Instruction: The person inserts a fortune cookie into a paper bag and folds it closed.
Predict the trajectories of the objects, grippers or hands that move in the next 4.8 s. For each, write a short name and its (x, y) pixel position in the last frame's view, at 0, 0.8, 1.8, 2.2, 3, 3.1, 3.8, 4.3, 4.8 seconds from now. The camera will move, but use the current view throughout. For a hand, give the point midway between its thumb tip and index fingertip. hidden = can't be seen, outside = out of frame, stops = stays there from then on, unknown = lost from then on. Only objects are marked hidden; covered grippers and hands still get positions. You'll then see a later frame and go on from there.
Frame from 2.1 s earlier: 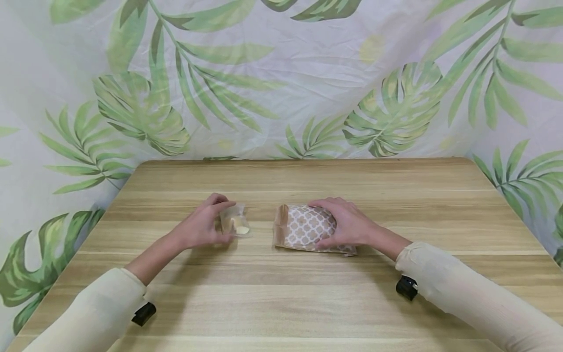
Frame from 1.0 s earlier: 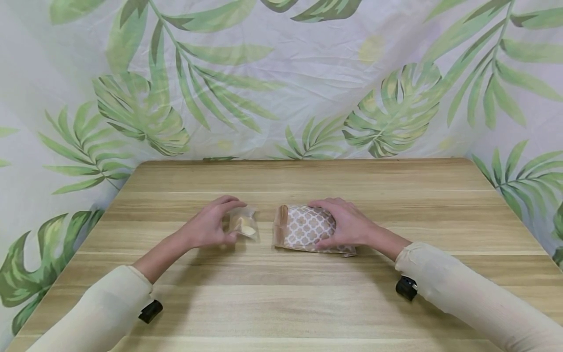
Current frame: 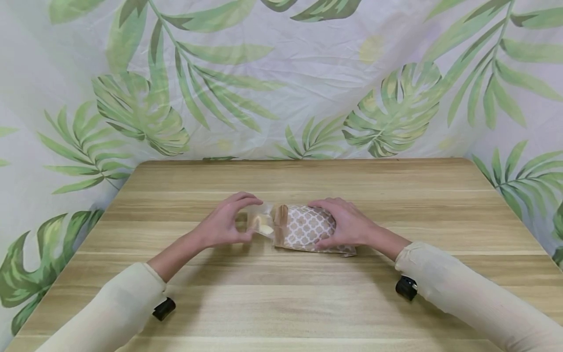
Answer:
fortune cookie in clear wrapper: (262, 224) (270, 225) (274, 226) (276, 225) (279, 223) (279, 223) (277, 224) (280, 222) (283, 222)
left hand: (247, 218) (257, 218) (263, 223) (265, 221) (272, 219) (273, 219) (262, 221) (266, 220) (270, 218)

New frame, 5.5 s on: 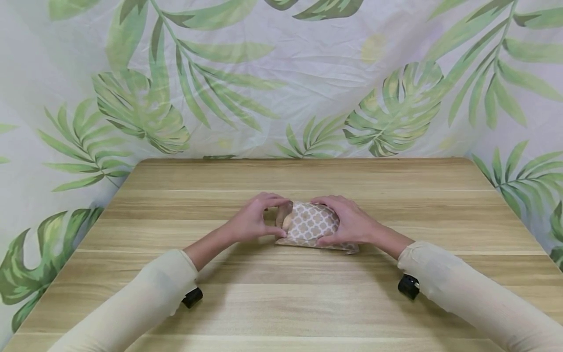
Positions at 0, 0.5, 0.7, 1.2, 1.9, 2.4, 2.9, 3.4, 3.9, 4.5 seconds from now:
left hand: (278, 218) (273, 218) (273, 219) (274, 220) (280, 220) (269, 216) (260, 212) (263, 213) (273, 208) (283, 202)
right hand: (303, 221) (310, 223) (321, 226) (324, 224) (323, 223) (326, 225) (330, 222) (323, 231) (311, 209) (306, 200)

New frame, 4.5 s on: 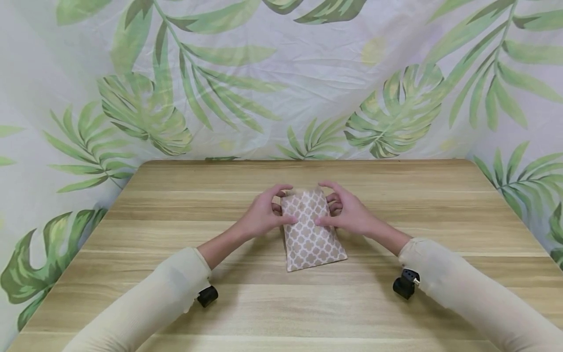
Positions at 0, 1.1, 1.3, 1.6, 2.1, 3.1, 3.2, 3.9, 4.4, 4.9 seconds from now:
fortune cookie in clear wrapper: hidden (306, 178) (306, 183) (308, 190) (311, 194) (313, 186) (313, 185) (312, 192) stops
brown paper bag with white pattern: (311, 231) (306, 202) (306, 202) (308, 205) (309, 208) (309, 207) (309, 207) (308, 208) stops
left hand: (284, 203) (283, 186) (283, 190) (285, 198) (288, 203) (284, 195) stops
right hand: (307, 201) (313, 189) (314, 193) (317, 198) (322, 190) (326, 186) (326, 186) (320, 190) stops

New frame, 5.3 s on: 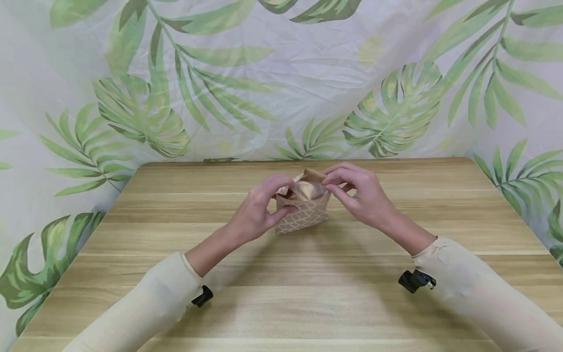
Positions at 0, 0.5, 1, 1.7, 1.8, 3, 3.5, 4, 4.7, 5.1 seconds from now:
left hand: (285, 196) (283, 193) (277, 186) (276, 184) (276, 183) (287, 203) (289, 190) (288, 183) stops
right hand: (315, 187) (301, 193) (301, 192) (297, 197) (297, 198) (307, 203) (303, 189) stops

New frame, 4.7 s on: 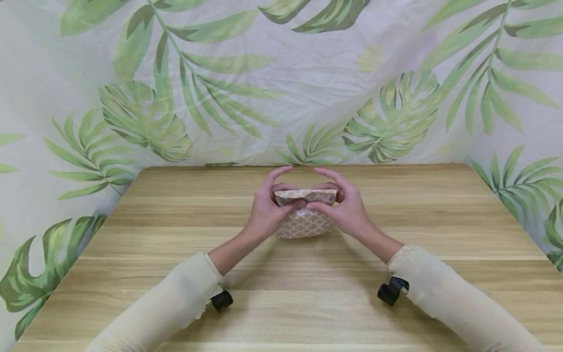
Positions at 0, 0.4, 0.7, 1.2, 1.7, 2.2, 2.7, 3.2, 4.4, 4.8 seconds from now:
brown paper bag with white pattern: (305, 214) (305, 215) (305, 215) (305, 222) (306, 228) (307, 232) (307, 234) (305, 233) (304, 227) (307, 227)
left hand: (287, 185) (287, 185) (287, 187) (274, 188) (281, 188) (279, 196) (278, 201) (277, 205) (286, 206) (302, 204)
right hand: (302, 188) (303, 188) (310, 187) (318, 185) (309, 184) (310, 192) (313, 197) (316, 203) (305, 207) (304, 206)

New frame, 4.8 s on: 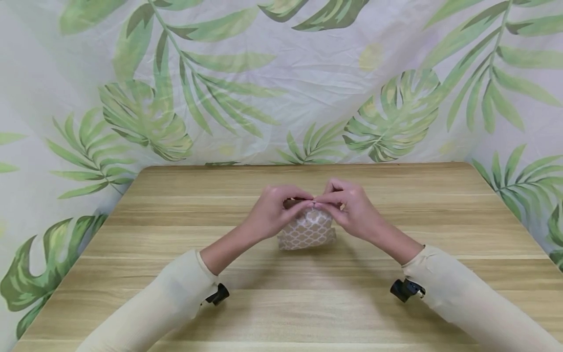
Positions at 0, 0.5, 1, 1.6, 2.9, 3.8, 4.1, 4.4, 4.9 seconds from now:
brown paper bag with white pattern: (307, 226) (302, 227) (309, 227) (309, 227) (310, 229) (314, 228) (314, 230) (313, 232) (314, 240)
left hand: (302, 203) (297, 204) (286, 206) (285, 207) (311, 203) (289, 204) (286, 204) (283, 202) (284, 208)
right hand: (304, 205) (314, 204) (319, 202) (319, 201) (318, 203) (325, 204) (325, 204) (324, 203) (323, 208)

